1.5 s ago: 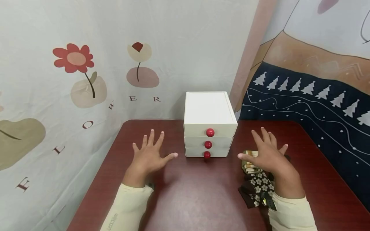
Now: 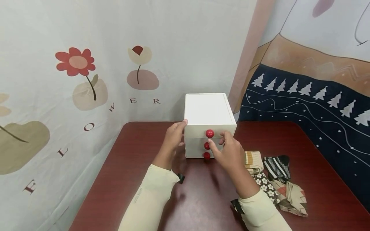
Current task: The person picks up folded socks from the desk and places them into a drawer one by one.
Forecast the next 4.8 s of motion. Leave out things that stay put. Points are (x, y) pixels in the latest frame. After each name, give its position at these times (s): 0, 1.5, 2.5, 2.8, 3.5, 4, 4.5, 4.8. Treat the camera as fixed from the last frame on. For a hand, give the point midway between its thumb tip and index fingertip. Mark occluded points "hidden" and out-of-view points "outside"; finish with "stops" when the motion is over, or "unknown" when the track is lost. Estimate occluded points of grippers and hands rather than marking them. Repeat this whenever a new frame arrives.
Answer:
white drawer with red knob: (210, 132) (210, 138) (210, 144) (210, 144) (206, 147) stops
dark brown floral socks: (265, 187) (265, 187) (265, 187) (265, 187) (265, 187) (265, 187) (252, 192) (253, 193)
right hand: (210, 137) (207, 148) (206, 157) (208, 157) (254, 144) (249, 164) (253, 181) (251, 182)

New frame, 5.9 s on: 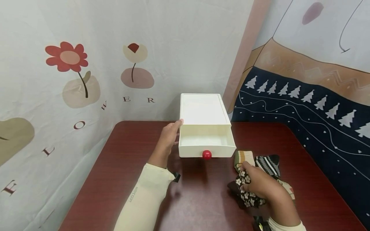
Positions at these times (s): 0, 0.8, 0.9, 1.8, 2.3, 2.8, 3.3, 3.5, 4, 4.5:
dark brown floral socks: (246, 189) (227, 189) (224, 186) (198, 138) (198, 124) (195, 130) (193, 137) (192, 139) stops
right hand: (236, 180) (214, 182) (212, 178) (196, 129) (197, 116) (192, 124) (190, 132) (189, 134) (190, 135) (190, 137)

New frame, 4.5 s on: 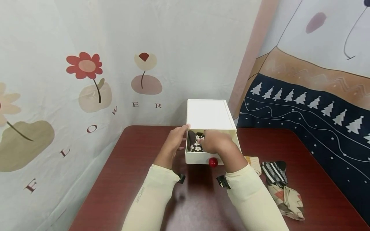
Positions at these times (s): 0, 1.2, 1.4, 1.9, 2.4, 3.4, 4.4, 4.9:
beige argyle socks: (288, 201) (288, 201) (288, 201) (288, 201) (288, 201) (286, 200) (286, 201) (286, 191)
right hand: (196, 140) (225, 137) (237, 136) (263, 149) (276, 170) (282, 199) (280, 197) (282, 184)

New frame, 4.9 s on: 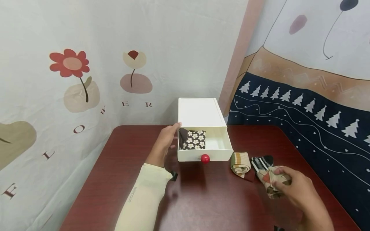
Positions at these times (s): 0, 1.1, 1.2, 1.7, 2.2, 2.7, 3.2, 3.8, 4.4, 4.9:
beige argyle socks: (273, 181) (255, 140) (251, 137) (233, 130) (219, 135) (214, 138) stops
right hand: (270, 178) (252, 141) (248, 138) (228, 130) (216, 134) (212, 135) (207, 138) (203, 140) (200, 150) (200, 159)

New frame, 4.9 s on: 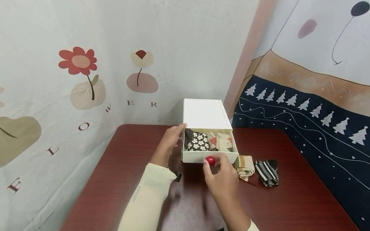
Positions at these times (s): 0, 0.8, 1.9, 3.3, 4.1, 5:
white drawer with red knob: (210, 149) (209, 144) (208, 137) stops
right hand: (205, 161) (203, 152) (202, 141) (201, 138) (202, 146) (200, 152)

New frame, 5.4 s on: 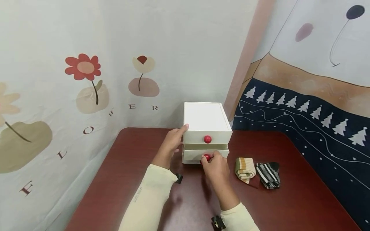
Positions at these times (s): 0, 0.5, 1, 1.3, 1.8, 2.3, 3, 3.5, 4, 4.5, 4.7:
white drawer with red knob: (206, 153) (206, 157) (207, 159) stops
right hand: (201, 158) (202, 165) (203, 171) (203, 173) (204, 175) (211, 181) (242, 171) (246, 171) (245, 169) (242, 170) (240, 168)

